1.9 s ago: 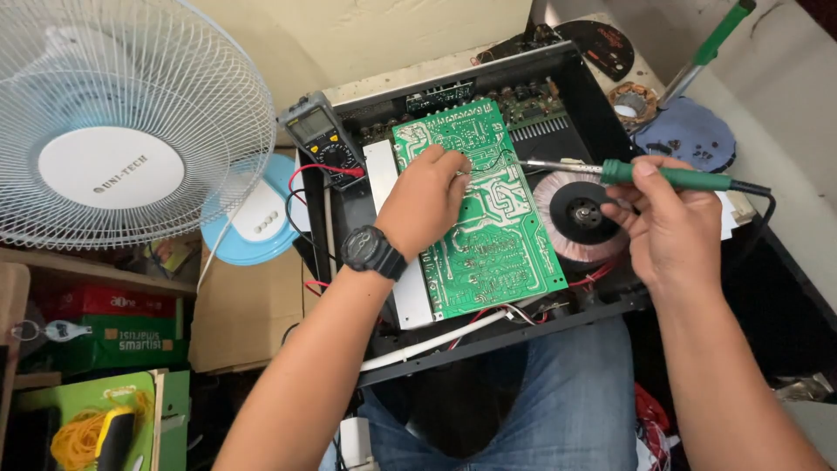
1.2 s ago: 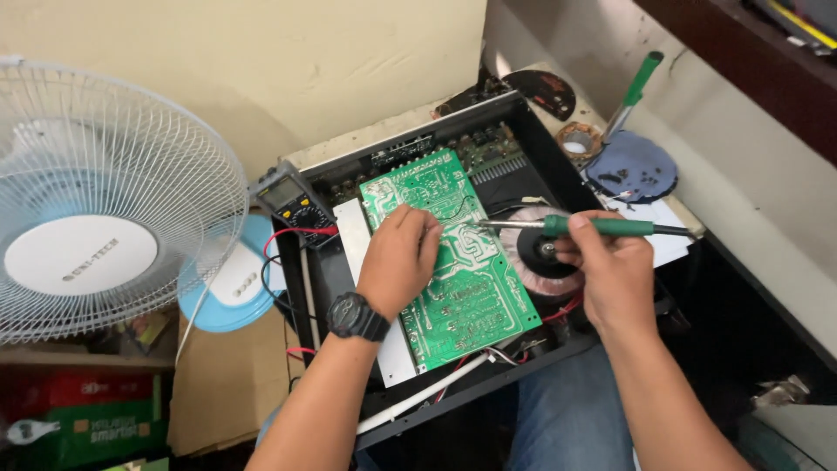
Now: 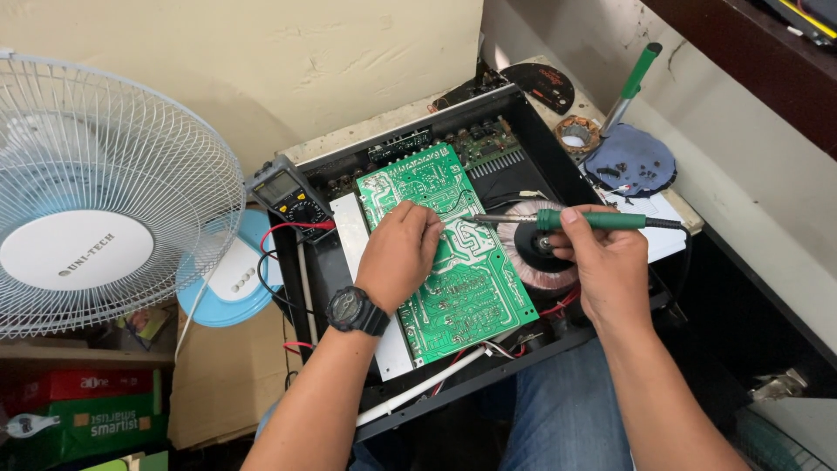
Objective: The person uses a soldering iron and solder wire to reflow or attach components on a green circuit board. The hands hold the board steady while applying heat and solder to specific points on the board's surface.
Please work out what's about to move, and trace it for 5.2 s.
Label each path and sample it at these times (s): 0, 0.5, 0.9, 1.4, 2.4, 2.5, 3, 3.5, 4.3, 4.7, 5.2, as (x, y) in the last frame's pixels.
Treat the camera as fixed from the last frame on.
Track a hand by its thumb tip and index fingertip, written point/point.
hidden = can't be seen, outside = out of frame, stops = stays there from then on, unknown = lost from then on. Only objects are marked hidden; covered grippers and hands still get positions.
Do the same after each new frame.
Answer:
left hand: (441, 226)/(434, 227) (442, 227)/(434, 227) (442, 226)/(435, 226) (442, 225)/(435, 226) (424, 221)/(425, 222) (426, 221)/(425, 222) (433, 222)/(431, 223) stops

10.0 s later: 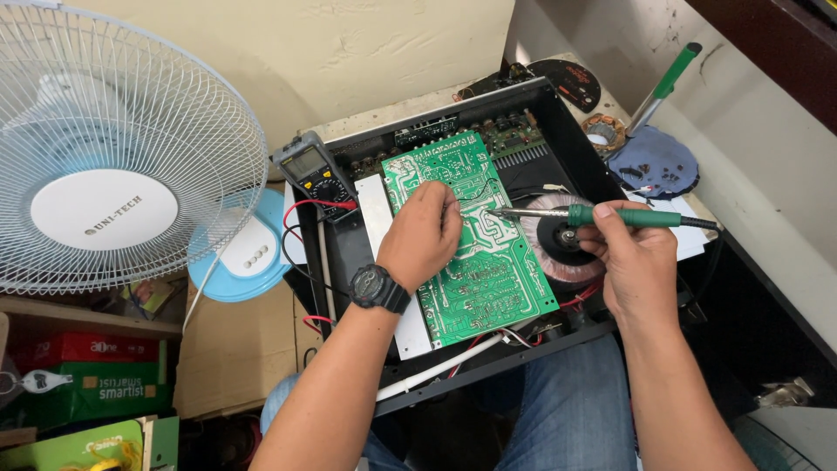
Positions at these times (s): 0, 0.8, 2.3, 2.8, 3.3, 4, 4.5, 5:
left hand: (453, 205)/(450, 209) (454, 207)/(451, 212) (460, 218)/(458, 217) (461, 219)/(458, 218) (463, 218)/(460, 218) (463, 216)/(460, 215) (460, 213)/(456, 214) (465, 220)/(460, 218)

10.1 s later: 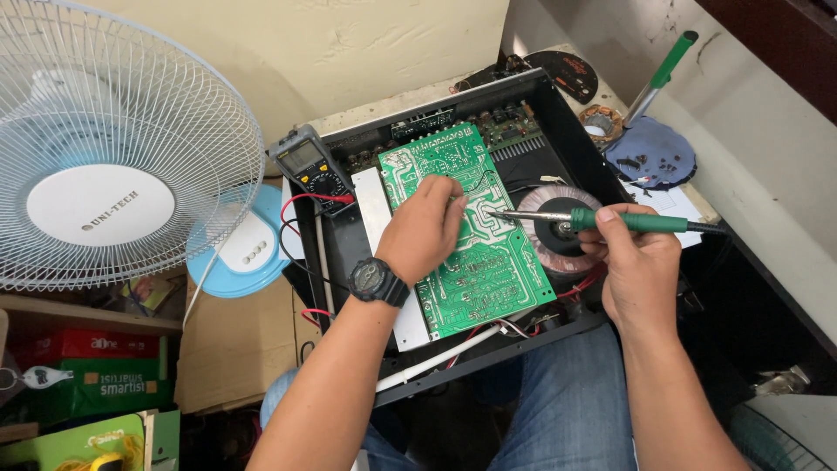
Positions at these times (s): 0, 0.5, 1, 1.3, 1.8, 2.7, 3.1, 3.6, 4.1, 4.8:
left hand: (464, 200)/(460, 196) (458, 205)/(457, 199) (464, 208)/(464, 209) (465, 211)/(464, 212) (464, 212)/(465, 216) (467, 212)/(467, 215) (464, 208)/(462, 211) (465, 211)/(462, 209) (465, 212)/(462, 210) (474, 214)/(475, 215)
right hand: (602, 210)/(604, 210) (602, 210)/(604, 210) (601, 210)/(604, 209) (603, 209)/(604, 209) (607, 208)/(607, 212) (603, 208)/(604, 211) (603, 208)/(604, 211) (602, 208)/(605, 207) (613, 205)/(613, 207) (620, 213)/(622, 216)

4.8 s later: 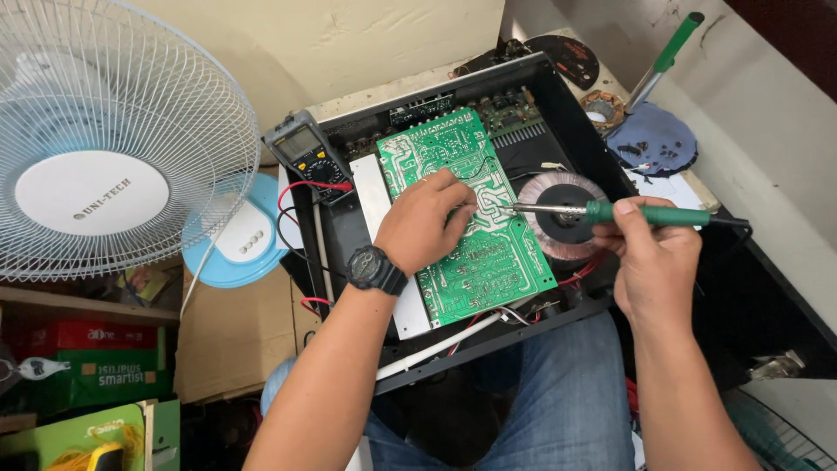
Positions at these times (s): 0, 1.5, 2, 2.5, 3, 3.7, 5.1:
left hand: (472, 205)/(473, 207) (471, 206)/(472, 208) (473, 208)/(474, 208) (471, 203)/(473, 205) (458, 192)/(465, 190) (469, 205)/(466, 205) (466, 196)/(462, 199)

